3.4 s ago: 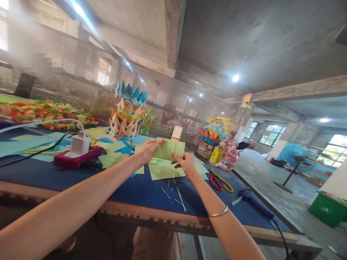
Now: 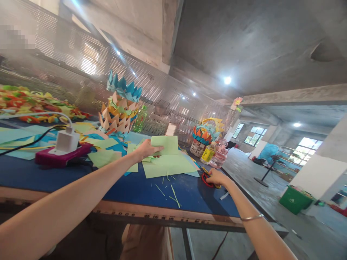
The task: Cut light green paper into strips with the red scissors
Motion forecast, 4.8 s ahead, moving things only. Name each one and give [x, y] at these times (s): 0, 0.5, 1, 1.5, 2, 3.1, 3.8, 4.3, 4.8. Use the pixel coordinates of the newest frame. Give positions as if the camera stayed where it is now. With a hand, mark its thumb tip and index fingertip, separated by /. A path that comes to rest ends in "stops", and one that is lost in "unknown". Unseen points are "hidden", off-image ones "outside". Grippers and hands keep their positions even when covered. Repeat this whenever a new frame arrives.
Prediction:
folded light green paper: [165, 145] [160, 138] [156, 133] [161, 138] [162, 139] [162, 140] [162, 139] [165, 144] [165, 144]
red and yellow handled scissors: [208, 178] [186, 159] [171, 157] [174, 160] [175, 160] [175, 163] [174, 162] [177, 161] [177, 161]
left hand: [164, 150]/[163, 149] [160, 142]/[158, 143] [159, 137]/[157, 137] [165, 143]/[162, 141] [165, 143]/[162, 142] [166, 143]/[163, 143] [165, 143]/[163, 143] [168, 147]/[166, 148] [168, 147]/[166, 148]
right hand: [207, 181]/[209, 175] [180, 157]/[181, 156] [167, 151]/[166, 157] [169, 153]/[168, 157] [169, 154]/[169, 158] [168, 155]/[168, 162] [167, 154]/[169, 161] [170, 153]/[169, 166] [170, 153]/[170, 163]

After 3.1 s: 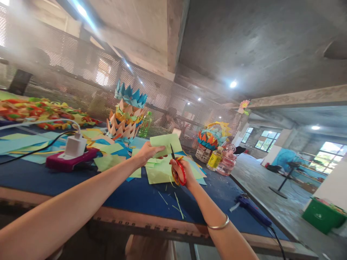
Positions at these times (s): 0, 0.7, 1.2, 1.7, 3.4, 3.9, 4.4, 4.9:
folded light green paper: [165, 144] [165, 144] [168, 148] [168, 148] [169, 153] stops
red and yellow handled scissors: [177, 168] [177, 167] [179, 167] [179, 167] hidden hidden [187, 165] [182, 168]
left hand: [169, 147]/[167, 147] [168, 148]/[166, 148] [171, 152]/[169, 152] [171, 152]/[170, 152] [174, 157]/[173, 159] [174, 158]/[173, 160] [173, 159]/[173, 161] [175, 157]/[174, 158]

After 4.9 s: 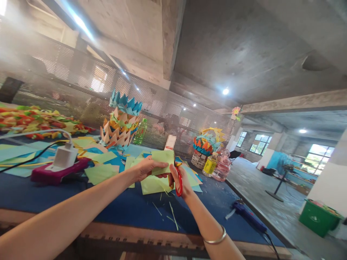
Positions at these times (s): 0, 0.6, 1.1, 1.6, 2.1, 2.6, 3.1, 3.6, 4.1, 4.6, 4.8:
folded light green paper: [163, 161] [164, 162] [164, 162] [164, 164] [164, 175] [164, 166] [164, 161] [163, 161] [157, 152] stops
left hand: [170, 165]/[169, 166] [171, 166]/[170, 169] [171, 166]/[169, 168] [171, 169]/[169, 171] [168, 181]/[170, 183] [167, 168]/[165, 167] [167, 164]/[167, 162] [168, 164]/[166, 164] [163, 154]/[161, 152] stops
right hand: [172, 165]/[169, 171] [172, 164]/[171, 175] [173, 164]/[172, 180] [176, 161]/[177, 174] [171, 169]/[173, 169] [172, 165]/[174, 169] [170, 167]/[175, 174] [169, 167]/[174, 178] [170, 166]/[167, 174] stops

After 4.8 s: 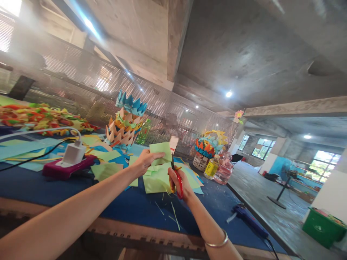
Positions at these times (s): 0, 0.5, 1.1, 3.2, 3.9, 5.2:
folded light green paper: [161, 152] [161, 152] [161, 152] [163, 157] [163, 156] [166, 162]
left hand: [166, 155]/[165, 153] [167, 155]/[165, 154] [166, 155]/[165, 154] [171, 160]/[168, 159] [171, 160]/[168, 159] [173, 166]/[170, 164]

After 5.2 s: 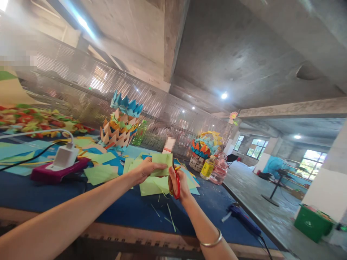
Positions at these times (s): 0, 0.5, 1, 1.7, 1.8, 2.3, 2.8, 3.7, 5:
folded light green paper: [162, 164] [162, 165] [158, 160] [156, 157] [157, 158] [156, 157] stops
light green paper offcut strips: hidden hidden hidden hidden hidden [161, 184] [170, 198] [168, 210] [174, 209]
left hand: [169, 168]/[166, 166] [169, 169]/[168, 168] [165, 161]/[163, 160] [163, 159]/[161, 157] [162, 159]/[160, 158] [163, 159]/[161, 157] [163, 158]/[161, 156] stops

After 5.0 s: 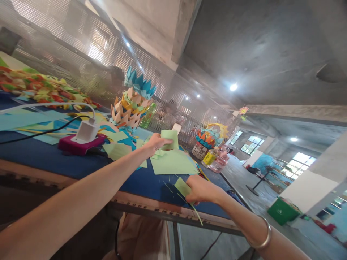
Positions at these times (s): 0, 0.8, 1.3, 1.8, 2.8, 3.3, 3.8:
folded light green paper: [170, 139] [161, 147] hidden hidden [163, 140] [163, 140] hidden
light green paper offcut strips: [183, 188] [164, 129] hidden hidden hidden hidden hidden
left hand: [173, 142]/[171, 141] [168, 147]/[167, 145] unknown
right hand: [191, 199]/[193, 200] [158, 131]/[160, 130] unknown

